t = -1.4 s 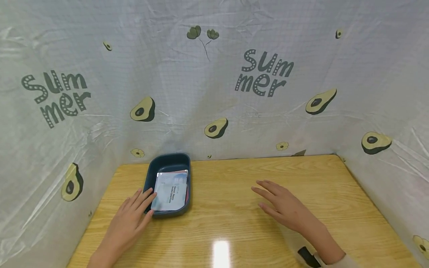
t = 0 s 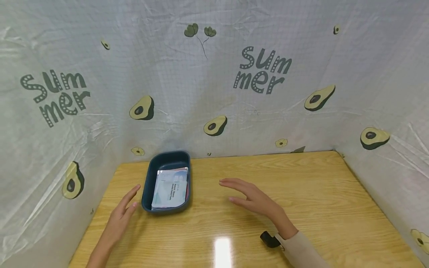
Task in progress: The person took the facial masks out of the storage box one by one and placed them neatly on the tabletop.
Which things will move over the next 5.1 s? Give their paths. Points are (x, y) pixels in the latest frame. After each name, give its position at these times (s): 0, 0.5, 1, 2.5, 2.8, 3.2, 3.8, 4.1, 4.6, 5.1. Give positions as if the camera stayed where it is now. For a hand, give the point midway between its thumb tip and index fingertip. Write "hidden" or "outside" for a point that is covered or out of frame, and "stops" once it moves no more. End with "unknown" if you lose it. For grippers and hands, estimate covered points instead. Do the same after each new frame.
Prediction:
small light blue facial mask packet: (170, 189) (170, 189) (170, 189) (170, 189) (170, 189) (169, 191) (167, 194) (167, 194) (167, 192) (173, 179)
right hand: (222, 191) (209, 187) (191, 182) (148, 179) (155, 181) (162, 184) (160, 186) (159, 186) (159, 182) (170, 167)

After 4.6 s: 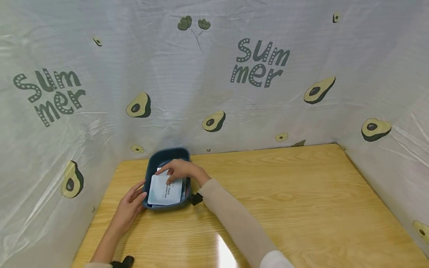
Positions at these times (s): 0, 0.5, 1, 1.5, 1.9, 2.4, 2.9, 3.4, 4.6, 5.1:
small light blue facial mask packet: (166, 189) (171, 176) (187, 169) (207, 161) (214, 162) (213, 165) (210, 164) stops
right hand: (159, 179) (168, 164) (186, 157) (207, 149) (215, 152) (216, 157) (216, 158) (216, 159) (170, 169) (163, 169)

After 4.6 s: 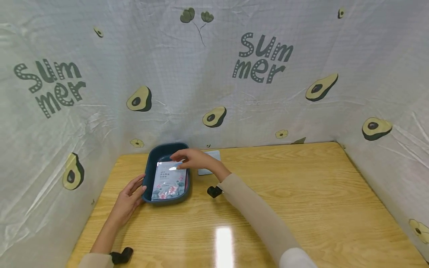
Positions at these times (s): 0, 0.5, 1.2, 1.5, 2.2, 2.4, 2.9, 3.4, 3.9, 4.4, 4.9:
blue facial mask packet with pink flowers: (170, 181) (169, 180) (169, 180) (168, 180) (163, 182) (163, 182) (161, 172) (160, 180) (166, 169) (180, 163) (197, 161)
right hand: (171, 163) (164, 164) (161, 166) (160, 165) (159, 168) (160, 169) (162, 158) (158, 170) (170, 155) (184, 150) (202, 149)

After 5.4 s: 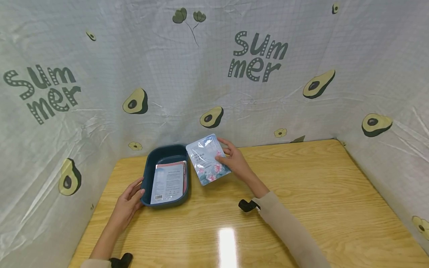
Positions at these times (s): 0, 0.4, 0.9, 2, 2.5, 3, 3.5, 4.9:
blue facial mask packet with pink flowers: (209, 159) (216, 157) (222, 155) (235, 153) (236, 154) (234, 158) (232, 160) (232, 163)
right hand: (214, 148) (222, 146) (228, 144) (241, 144) (241, 145) (240, 150) (237, 153) (207, 153)

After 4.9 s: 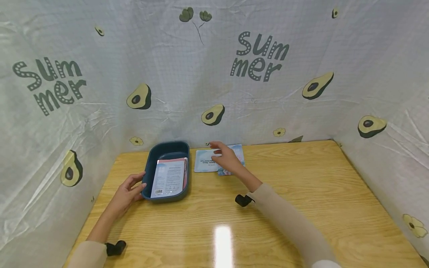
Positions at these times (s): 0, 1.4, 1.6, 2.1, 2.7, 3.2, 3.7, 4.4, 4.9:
pale blue facial mask packet with text and barcode: (168, 179) (168, 179) (168, 178) (168, 178) (167, 179) (164, 178) (164, 174) (173, 169) (187, 169)
right hand: (208, 150) (157, 160) (160, 161) (162, 164) (162, 164) (163, 164) (165, 162) (169, 151) (188, 153)

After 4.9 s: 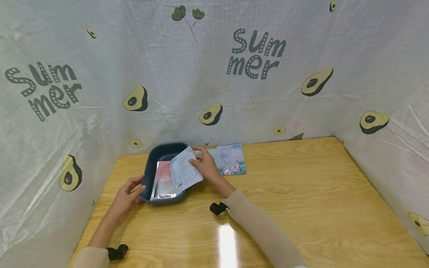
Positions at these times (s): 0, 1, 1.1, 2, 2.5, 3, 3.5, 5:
pale blue facial mask packet with text and barcode: (186, 170) (189, 169) (189, 168) (208, 164) (221, 162) (232, 161) (243, 157) (262, 152)
right hand: (187, 154) (191, 159) (192, 159) (211, 155) (225, 152) (236, 151) (247, 148) (266, 145)

